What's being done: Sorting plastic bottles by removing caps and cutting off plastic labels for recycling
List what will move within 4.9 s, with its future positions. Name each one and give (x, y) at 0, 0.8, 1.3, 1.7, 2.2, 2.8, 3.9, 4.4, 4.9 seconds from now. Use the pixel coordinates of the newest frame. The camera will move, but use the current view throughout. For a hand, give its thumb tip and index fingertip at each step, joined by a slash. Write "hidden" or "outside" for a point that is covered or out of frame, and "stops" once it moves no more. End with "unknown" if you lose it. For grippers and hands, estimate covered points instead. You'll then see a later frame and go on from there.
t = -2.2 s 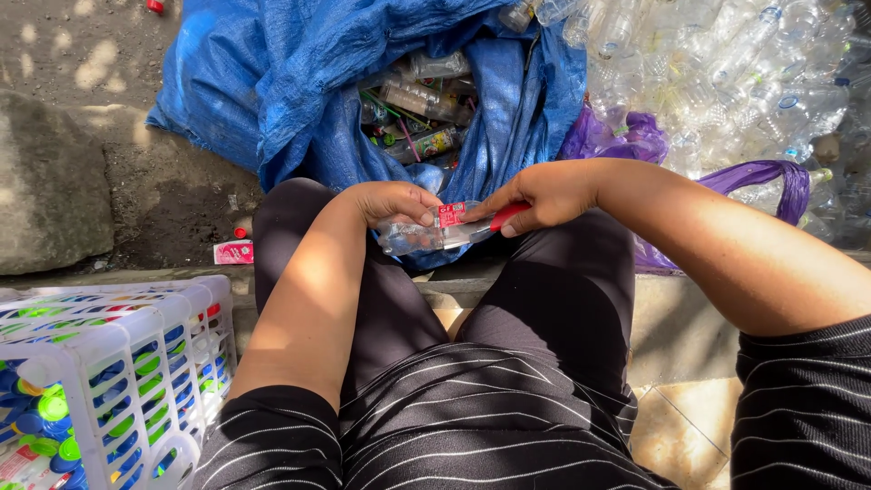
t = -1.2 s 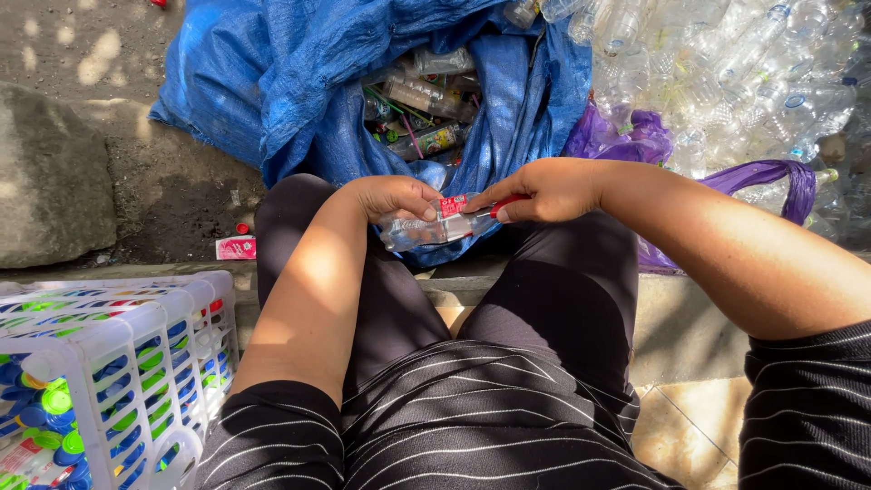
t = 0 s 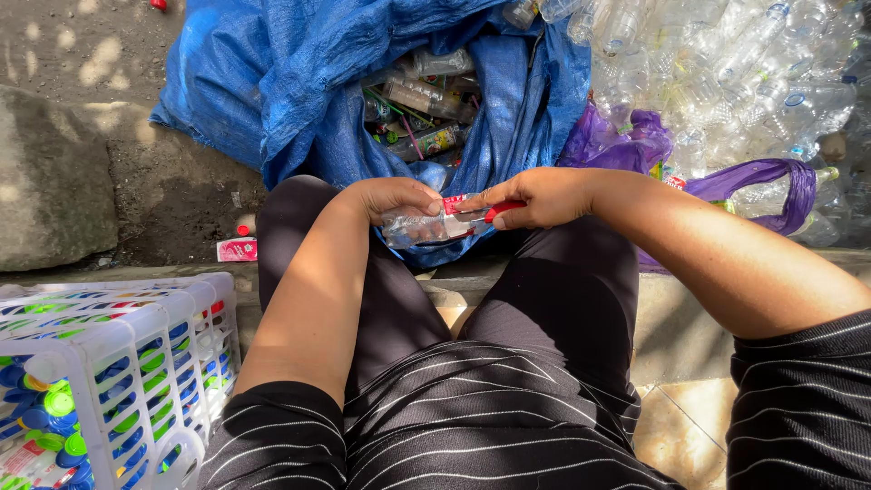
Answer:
red utility knife: (501, 210) (498, 170) (493, 174) (498, 170) (487, 178) (510, 170) (564, 169) (718, 206) (685, 236)
small clear bottle with red neck ring: (440, 225) (448, 226) (442, 132) (451, 143) (444, 160) (447, 163) (422, 153) (414, 157) (421, 151)
red and white bottle label: (456, 214) (460, 223) (440, 130) (453, 142) (448, 152) (475, 149) (512, 132) (704, 164) (684, 201)
left hand: (434, 214)/(446, 213) (441, 216)/(446, 211) (438, 156)/(431, 134) (449, 164)/(443, 136) (462, 163)/(434, 140) (449, 165)/(438, 141) (423, 134)/(427, 124) (414, 142)/(424, 127) (422, 136)/(431, 121)
right hand: (502, 225)/(472, 211) (499, 180)/(471, 161) (471, 151)/(479, 131) (474, 145)/(477, 150) (469, 156)/(469, 160) (499, 151)/(498, 154) (560, 136)/(562, 140) (725, 184)/(724, 189) (668, 224)/(671, 224)

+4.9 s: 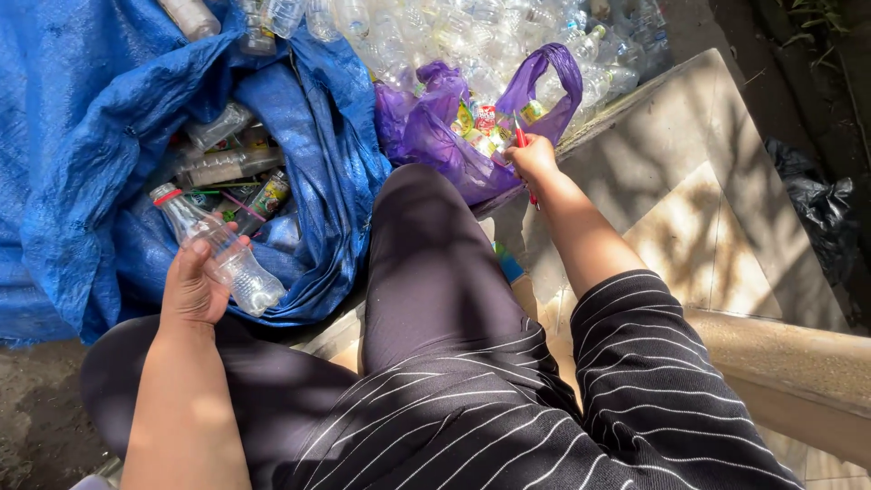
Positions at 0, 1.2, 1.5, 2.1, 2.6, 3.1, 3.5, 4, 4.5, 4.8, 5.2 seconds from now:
red utility knife: (525, 157) (455, 301) (493, 282) (610, 121) (397, 205) (319, 200) (316, 224) (307, 242) (305, 259) stops
small clear bottle with red neck ring: (220, 252) (371, 231) (419, 213) hidden hidden hidden hidden hidden hidden hidden hidden
tall cloudy bottle with red cap: (229, 165) (229, 165) (229, 165) (229, 165) (229, 165) (229, 165) (229, 165) (234, 191) (167, 108) (146, 7) hidden
left hand: (205, 242)/(215, 216) (377, 221)/(354, 203) (369, 209)/(359, 190) (220, 271)/(234, 271) (270, 265)/(259, 263) (304, 287)/(294, 289) (253, 256)/(242, 260) (240, 225)/(221, 240) (223, 195)/(178, 173) (92, 54)/(101, 65) (203, 143)/(208, 151)
right hand: (507, 156)/(509, 154) (419, 301)/(409, 270) (483, 246)/(482, 262) (658, 81)/(619, 103) (369, 160)/(365, 160) (293, 173)/(307, 183) (286, 202)/(297, 205) (277, 225)/(287, 228) (275, 246)/(284, 248) stops

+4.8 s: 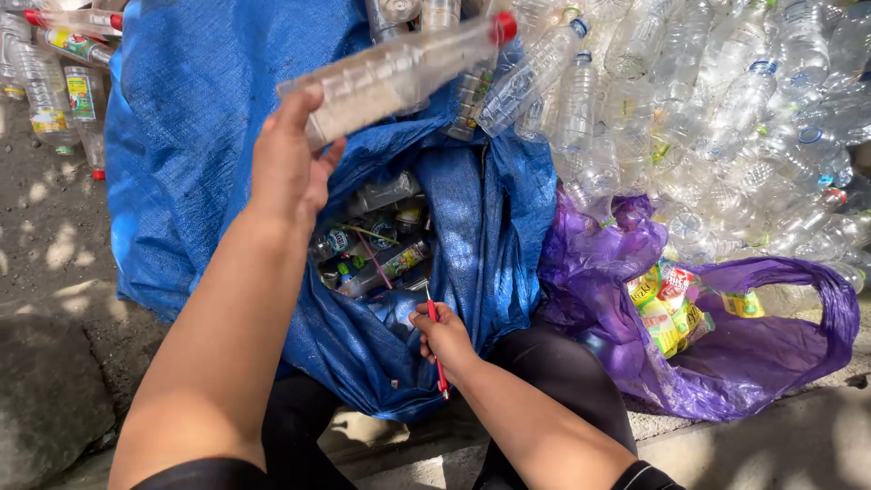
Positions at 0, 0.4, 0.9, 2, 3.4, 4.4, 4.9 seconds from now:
red utility knife: (435, 340) (436, 342) (442, 344) (452, 331) (429, 292) (318, 343) (289, 391)
clear Aqua water bottle: hidden hidden hidden (372, 278) (377, 327) (345, 387) (348, 414)
blue bottle cap: hidden hidden hidden (386, 237) hidden hidden (306, 410)
blue and white Aqua label: hidden hidden hidden (377, 258) (383, 314) (354, 376) (369, 369)
left hand: (308, 97)/(311, 91) (377, 164)/(376, 165) (333, 260)/(321, 237) (376, 280)/(369, 282) (411, 343)/(352, 306) (385, 403)/(330, 361) (398, 410)/(348, 348)
right hand: (414, 315)/(417, 311) (415, 313)/(419, 309) (419, 314)/(424, 311) (430, 301)/(435, 298) (384, 309)/(410, 287) (309, 384)/(356, 341) (330, 439)/(291, 376)

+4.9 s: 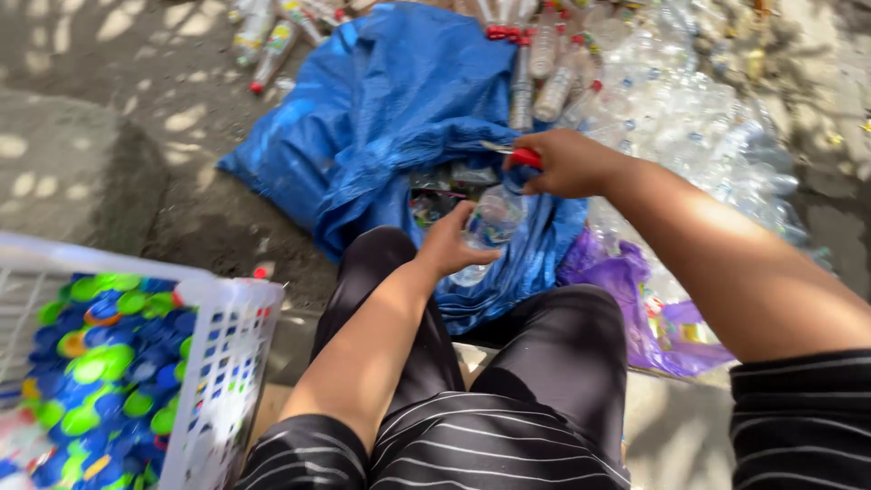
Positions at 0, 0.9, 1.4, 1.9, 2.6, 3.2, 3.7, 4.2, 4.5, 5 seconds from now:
red utility knife: (523, 158) (438, 245) (543, 296) (538, 288) (535, 287) (536, 293) (553, 303) (543, 305) (540, 302) (535, 305)
clear Aqua water bottle: (490, 229) (386, 152) (310, 221) (295, 217) (294, 214) (294, 204) (409, 186) (504, 252) (506, 252) (505, 245)
blue and white Aqua label: (495, 225) (384, 153) (285, 220) (270, 220) (268, 221) (329, 187) (397, 150) (509, 242) (512, 243) (509, 236)
left hand: (503, 255)/(482, 213) (412, 163)/(368, 159) (307, 208)/(303, 225) (274, 213)/(293, 210) (267, 220)/(283, 205) (264, 217)/(284, 199) (404, 167)/(405, 178) (511, 267)/(493, 240) stops
right hand: (527, 192)/(515, 160) (399, 259)/(375, 231) (528, 271)/(516, 265) (524, 265)/(511, 261) (523, 263)/(511, 260) (527, 264)/(514, 262) (569, 267)/(542, 263) (557, 274)/(544, 248) (556, 269)/(544, 245) (550, 269)/(541, 246)

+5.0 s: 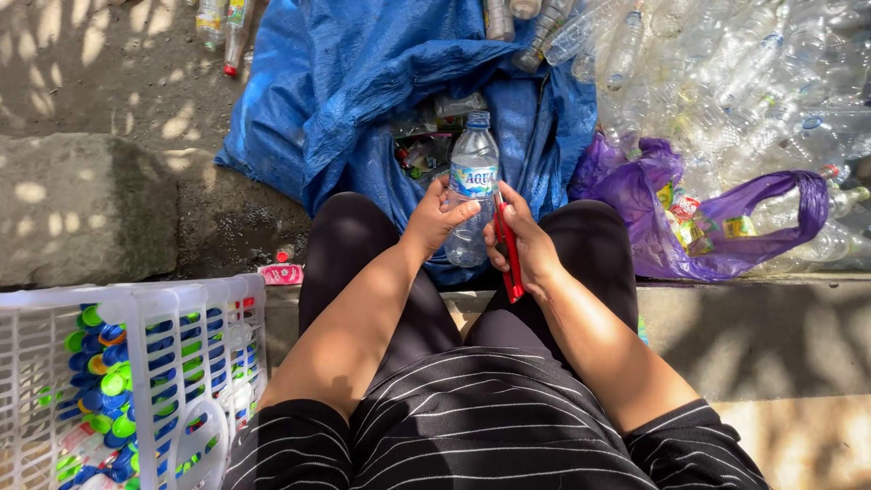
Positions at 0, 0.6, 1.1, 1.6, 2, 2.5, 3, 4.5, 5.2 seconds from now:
red utility knife: (508, 248) (493, 242) (500, 237) (504, 244) (500, 245) (493, 260) (497, 245) (670, 228) (624, 233)
clear Aqua water bottle: (471, 189) (457, 192) (464, 200) (465, 191) (464, 185) (453, 175) (461, 191) (452, 207) (463, 196)
blue and white Aqua label: (474, 178) (458, 166) (468, 173) (467, 182) (464, 180) (452, 162) (465, 170) (672, 166) hidden
blue and white Aqua label: hidden hidden hidden hidden hidden hidden hidden (456, 190) (469, 178)
left hand: (478, 207)/(460, 182) (454, 188)/(451, 187) (463, 191)/(460, 189) (472, 211)/(452, 179) (472, 208)/(448, 174) (457, 187)/(438, 167) (457, 189)/(452, 183) (455, 216)/(444, 198) (468, 212)/(454, 194)
right hand: (511, 206)/(503, 182) (487, 220)/(491, 188) (492, 214)/(497, 183) (507, 207)/(499, 180) (506, 206)/(496, 180) (495, 223)/(483, 200) (491, 216)/(499, 178) (719, 199)/(727, 187) (634, 198)/(626, 170)

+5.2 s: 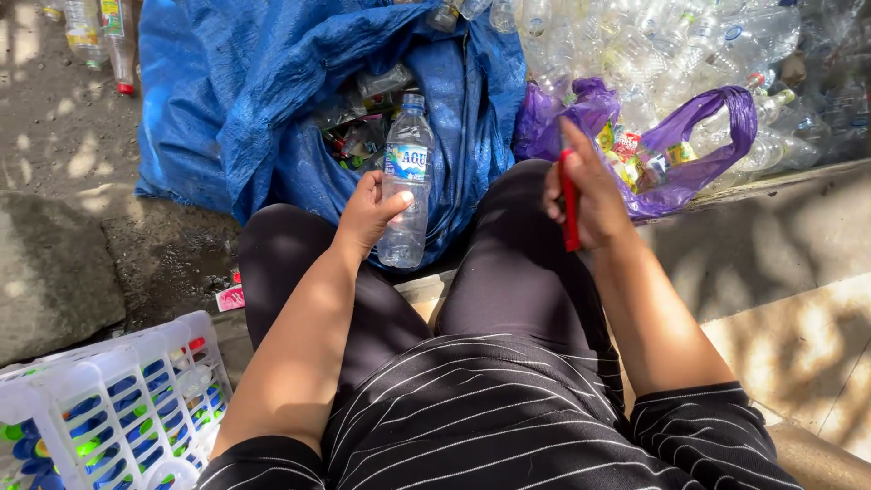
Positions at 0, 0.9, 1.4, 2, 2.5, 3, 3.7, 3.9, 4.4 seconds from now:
red utility knife: (569, 195) (441, 214) (441, 204) (479, 157) (642, 192) (660, 201) (430, 233) (427, 237) (539, 170)
clear Aqua water bottle: (406, 182) (394, 230) (399, 230) (408, 199) (404, 190) (401, 184) (347, 160) (353, 154) (557, 69)
blue and white Aqua label: (407, 162) (415, 193) (420, 190) (448, 137) (635, 145) hidden hidden hidden hidden
left hand: (412, 198)/(396, 182) (399, 212)/(395, 203) (412, 226)/(397, 208) (414, 226)/(395, 187) (410, 215)/(384, 178) (408, 208)/(382, 176) (357, 169)/(333, 164) (362, 170)/(337, 161) (351, 167)/(353, 167)
right hand: (572, 158)/(562, 128) (432, 222)/(413, 187) (440, 202)/(419, 186) (470, 146)/(459, 121) (665, 149)/(649, 156) (670, 160)/(660, 167) (394, 235)/(407, 208) (392, 230)/(403, 213) (549, 112)/(551, 125)

